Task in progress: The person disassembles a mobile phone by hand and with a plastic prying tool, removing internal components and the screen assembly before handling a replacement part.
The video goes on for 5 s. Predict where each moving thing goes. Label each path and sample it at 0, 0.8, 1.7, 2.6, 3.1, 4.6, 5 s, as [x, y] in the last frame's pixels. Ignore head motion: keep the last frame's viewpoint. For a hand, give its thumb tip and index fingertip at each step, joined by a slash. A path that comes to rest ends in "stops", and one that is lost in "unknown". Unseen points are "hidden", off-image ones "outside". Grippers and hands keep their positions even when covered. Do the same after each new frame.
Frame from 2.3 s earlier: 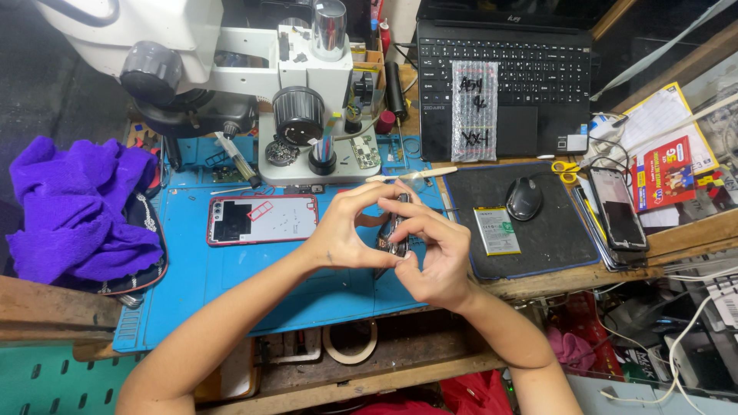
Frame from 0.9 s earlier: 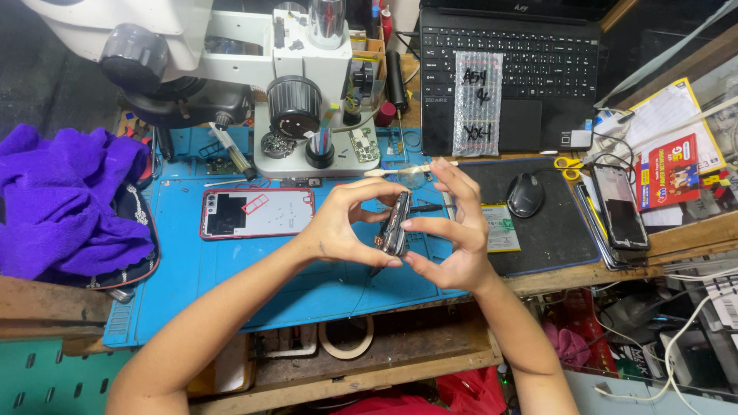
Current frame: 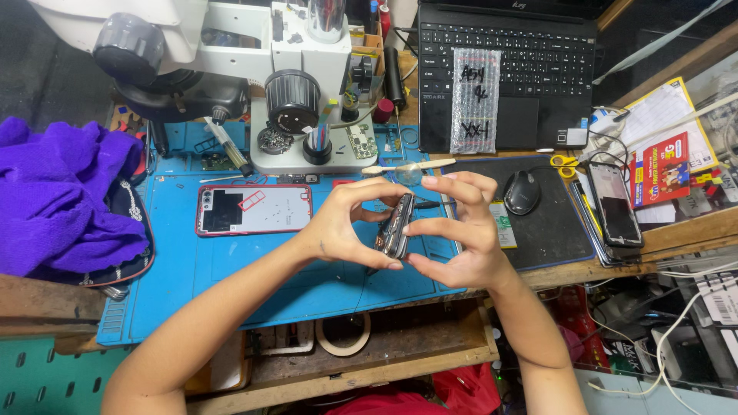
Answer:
phone midframe with orange flex cable: [395, 227] [396, 224] [394, 223] [406, 237] [410, 254] [410, 264] [400, 250]
phone screen assembly with silver back: [406, 228] [406, 225] [405, 224] [417, 237] [425, 256] [431, 269] [429, 258]
left hand: [394, 266]/[411, 197] [397, 265]/[410, 193] [398, 262]/[408, 192] [409, 276]/[418, 203] [411, 294]/[426, 221] [410, 310]/[427, 228] [401, 293]/[416, 217]
right hand: [409, 256]/[409, 233] [412, 257]/[414, 231] [410, 254]/[414, 229] [424, 267]/[430, 231] [434, 246]/[438, 228] [433, 261]/[444, 243] [445, 253]/[444, 241]

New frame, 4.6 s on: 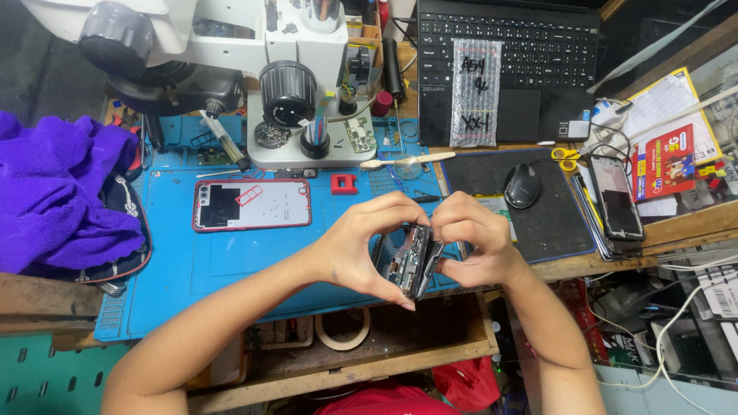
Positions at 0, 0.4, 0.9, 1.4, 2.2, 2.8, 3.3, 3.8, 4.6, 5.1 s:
phone midframe with orange flex cable: [408, 261] [398, 246] [388, 218] [412, 240] [383, 198] [383, 191] [386, 197] [381, 187] [380, 190] [377, 193]
phone screen assembly with silver back: [429, 265] [428, 255] [414, 246] [437, 261] [423, 226] [442, 225] [455, 216] [452, 216] [515, 219] [555, 219]
left hand: [408, 307]/[426, 224] [399, 290]/[415, 212] [382, 260]/[406, 191] [373, 270]/[410, 196] [374, 253]/[398, 207] [386, 244]/[401, 195] [380, 252]/[404, 208] [387, 239]/[401, 193] stops
right hand: [431, 258]/[443, 239] [443, 250]/[443, 237] [446, 236]/[447, 227] [443, 239]/[452, 232] [423, 242]/[470, 187] [413, 245]/[492, 185] [440, 232]/[489, 163] [432, 238]/[495, 166] [482, 243]/[575, 181] [524, 241]/[617, 188]

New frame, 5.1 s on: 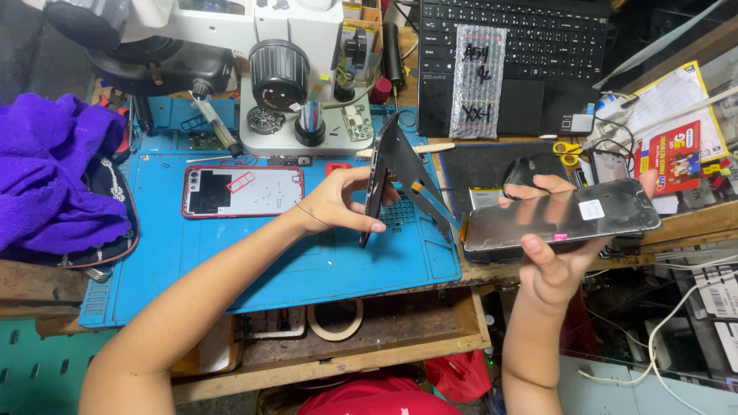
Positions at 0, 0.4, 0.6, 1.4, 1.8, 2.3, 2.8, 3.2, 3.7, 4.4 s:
phone midframe with orange flex cable: [376, 182] [376, 179] [371, 176] [386, 200] [389, 198] [393, 197] [393, 201] [390, 203] stops
phone screen assembly with silver back: [559, 216] [498, 208] [523, 203] [516, 187] [441, 198] [432, 201] [435, 202] [437, 203] [441, 199] [446, 196]
left hand: [379, 230]/[397, 183] [383, 216]/[395, 182] [376, 213]/[390, 180] [379, 224]/[397, 224] [397, 218]/[387, 228] [406, 229]/[374, 226] [400, 234]/[367, 226] [389, 229]/[361, 232] [385, 210]/[378, 233] [384, 202]/[390, 236]
right hand: [526, 237]/[626, 185] [465, 231]/[567, 169] [495, 224]/[597, 166] [544, 181]/[515, 146] [471, 176]/[427, 168] [423, 189]/[416, 163] [428, 178]/[420, 165] [434, 181]/[426, 169] [437, 181]/[430, 166] [448, 176]/[442, 160]

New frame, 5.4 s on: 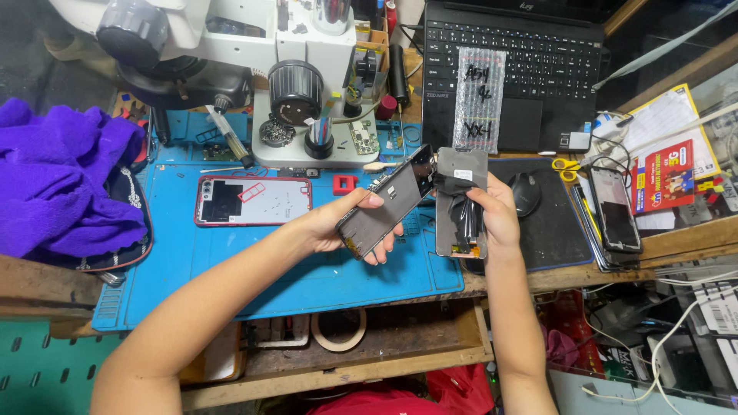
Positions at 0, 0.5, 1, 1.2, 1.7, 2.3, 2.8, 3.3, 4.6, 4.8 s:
phone midframe with orange flex cable: [387, 202] [379, 192] [367, 181] [371, 180] [372, 182] [350, 181] [390, 183] [451, 171] [437, 183] [437, 184]
phone screen assembly with silver back: [461, 203] [486, 195] [574, 215] [583, 230] [556, 231] stops
left hand: [378, 196]/[395, 231] [368, 186]/[392, 217] [349, 182]/[389, 207] [351, 191]/[396, 205] [360, 212]/[404, 189] [384, 231]/[378, 179] [325, 211]/[325, 173] [388, 209]/[375, 181] [373, 205]/[372, 189] [376, 206]/[374, 188]
right hand: [467, 190]/[458, 165] [496, 178]/[486, 159] [585, 198]/[600, 181] [586, 220]/[619, 203] [561, 207]/[595, 197] [381, 239]/[395, 225] [440, 208]/[442, 200] [495, 197]/[488, 196] [484, 203]/[478, 205] [484, 203]/[478, 206]

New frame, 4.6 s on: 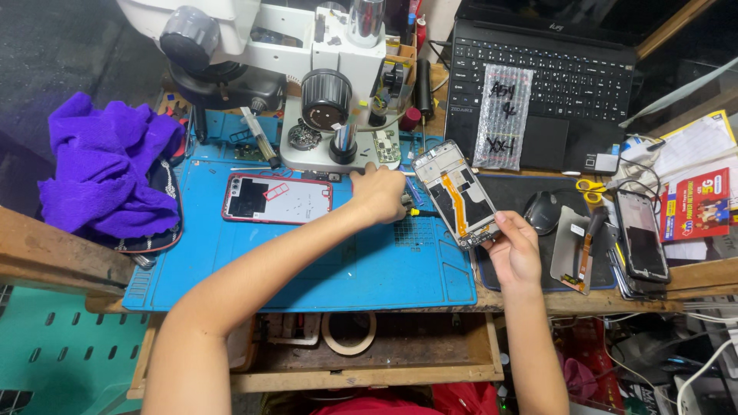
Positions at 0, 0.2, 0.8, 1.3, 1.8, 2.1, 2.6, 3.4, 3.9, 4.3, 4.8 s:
phone midframe with orange flex cable: [457, 194] [456, 195] [456, 195] [432, 211] [383, 256] [373, 255] [375, 264] [395, 249] [391, 234] [409, 214] [416, 215]
phone motherboard: [405, 198] [407, 199] [332, 198] [268, 197] [274, 199] [279, 197] [267, 198] stops
left hand: [392, 212]/[391, 197] [395, 213]/[393, 195] [398, 212]/[404, 189] [268, 205]/[259, 181] [265, 207]/[269, 164] [268, 200]/[271, 167] [333, 283]/[362, 222] [368, 291]/[368, 279] [379, 274]/[377, 262] [409, 272]/[413, 258] [411, 272]/[417, 257]
right hand: [504, 216]/[497, 217] [503, 216]/[497, 218] [503, 216]/[496, 219] [479, 229]/[476, 223] [401, 295]/[404, 294] [376, 308]/[385, 300] [396, 274]/[405, 247] [418, 249]/[430, 241] [414, 270]/[413, 227] [446, 230]/[409, 222] [452, 239]/[420, 228]

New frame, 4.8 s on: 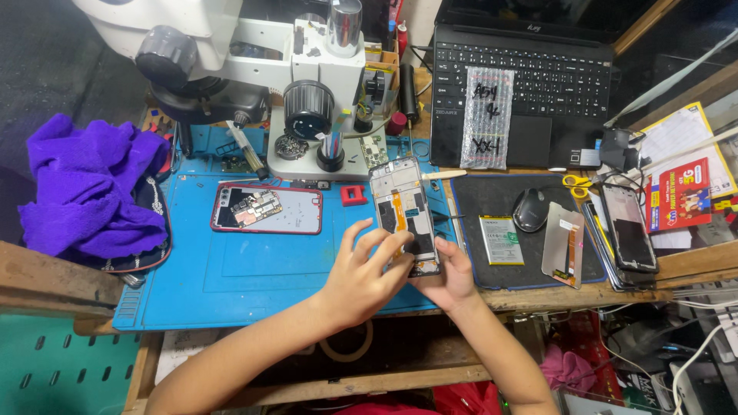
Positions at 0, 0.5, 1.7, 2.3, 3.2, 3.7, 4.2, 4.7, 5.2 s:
phone midframe with orange flex cable: [405, 218] [425, 217] [423, 218] [433, 220] [438, 222] [440, 226] [439, 227] [439, 221] [469, 203]
left hand: [402, 275]/[407, 259] [394, 277]/[405, 257] [387, 275]/[397, 255] [388, 272]/[399, 252] [393, 266]/[397, 254] [396, 270]/[395, 262] [395, 265]/[394, 254] [363, 237]/[358, 227] [230, 207]/[228, 188]
right hand: [441, 240]/[410, 230] [459, 246]/[418, 218] [449, 246]/[410, 219] [450, 254]/[417, 214] [447, 260]/[420, 215] [447, 269]/[425, 219] [445, 268]/[424, 220] [449, 259]/[423, 211] [477, 236]/[453, 196]

